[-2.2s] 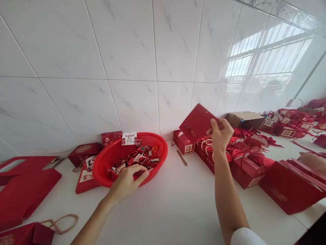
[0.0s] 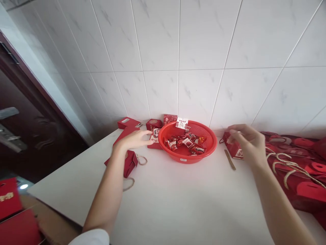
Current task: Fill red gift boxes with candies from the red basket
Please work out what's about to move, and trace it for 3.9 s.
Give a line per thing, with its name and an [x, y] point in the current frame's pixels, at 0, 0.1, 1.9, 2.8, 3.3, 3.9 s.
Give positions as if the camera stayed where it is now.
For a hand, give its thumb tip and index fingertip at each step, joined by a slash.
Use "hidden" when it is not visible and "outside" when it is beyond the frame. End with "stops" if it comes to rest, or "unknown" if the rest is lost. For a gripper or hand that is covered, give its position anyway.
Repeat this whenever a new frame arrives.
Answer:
red gift box with rope handles: [127, 163] [127, 163] [188, 182] [189, 181] [195, 178] [198, 189]
right hand: [229, 131]/[229, 131] [220, 134]/[219, 134] outside [202, 189]/[194, 180] [210, 176]/[198, 166] [215, 190]/[202, 170]

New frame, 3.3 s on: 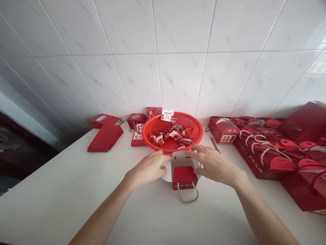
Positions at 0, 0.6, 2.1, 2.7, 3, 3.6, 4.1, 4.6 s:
red gift box with rope handles: [183, 172] [187, 182] [181, 188] [178, 179] [178, 177] [178, 175] stops
right hand: [198, 167]/[186, 159] [203, 180]/[190, 162] [193, 175]/[195, 165] [195, 177]/[198, 163] [194, 173]/[198, 162] [190, 141]/[194, 144] [179, 130]/[181, 132] [180, 127]/[182, 123]

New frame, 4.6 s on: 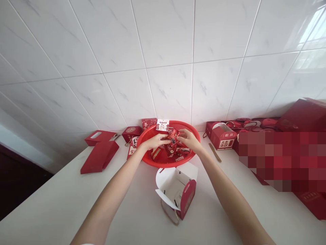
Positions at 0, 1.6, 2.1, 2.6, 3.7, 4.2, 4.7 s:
handful of red wrapped candies: [174, 135] [182, 135] [182, 133] [183, 133] [185, 130] [184, 133] [183, 135]
left hand: [174, 143]/[175, 141] [163, 141]/[166, 143] [173, 149]/[176, 147] [173, 142]/[173, 143] [180, 155]/[184, 150] [173, 140]/[179, 142] [173, 130]/[180, 131]
right hand: [176, 137]/[178, 132] [179, 138]/[182, 133] [180, 135]/[182, 133] [180, 133]/[184, 132] [182, 131]/[184, 131] [183, 130]/[183, 131] unknown

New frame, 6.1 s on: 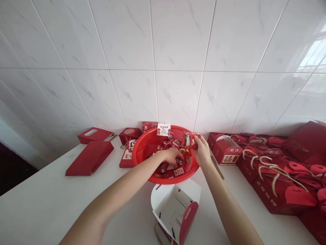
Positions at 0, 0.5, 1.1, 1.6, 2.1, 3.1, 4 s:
left hand: [175, 168]/[184, 162] [169, 159]/[177, 155] [172, 155]/[181, 153] [165, 149]/[169, 146] [170, 160]/[169, 153] [163, 152]/[168, 153] [172, 146]/[175, 142]

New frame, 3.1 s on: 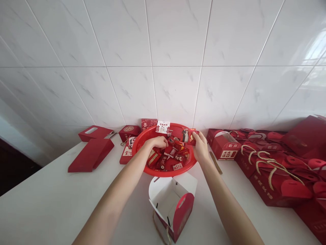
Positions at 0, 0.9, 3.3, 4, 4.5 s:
red gift box with rope handles: [173, 205] [173, 205] [171, 225] [178, 213] [181, 219]
handful of red wrapped candies: [188, 135] [188, 136] [165, 227] [178, 220] hidden
left hand: [162, 149]/[167, 149] [171, 143]/[174, 138] [155, 233]/[160, 210] [172, 227]/[179, 184] [171, 214]/[183, 178]
right hand: [192, 132]/[194, 135] [192, 131]/[193, 134] [167, 216]/[157, 228] [194, 224]/[193, 206] outside/[186, 205]

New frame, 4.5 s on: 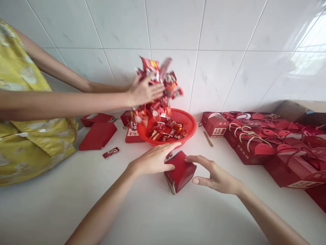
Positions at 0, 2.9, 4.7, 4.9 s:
red gift box with rope handles: [180, 172] [275, 116] stops
red gift pouch with window: [98, 136] [98, 136] [159, 156] [178, 165]
left hand: [173, 166]/[181, 145] [193, 184]/[193, 178] [155, 130]/[137, 138] [184, 140]/[163, 151]
right hand: [192, 183]/[184, 160] [265, 90]/[272, 87] [185, 148]/[182, 137] [181, 150]/[182, 148]

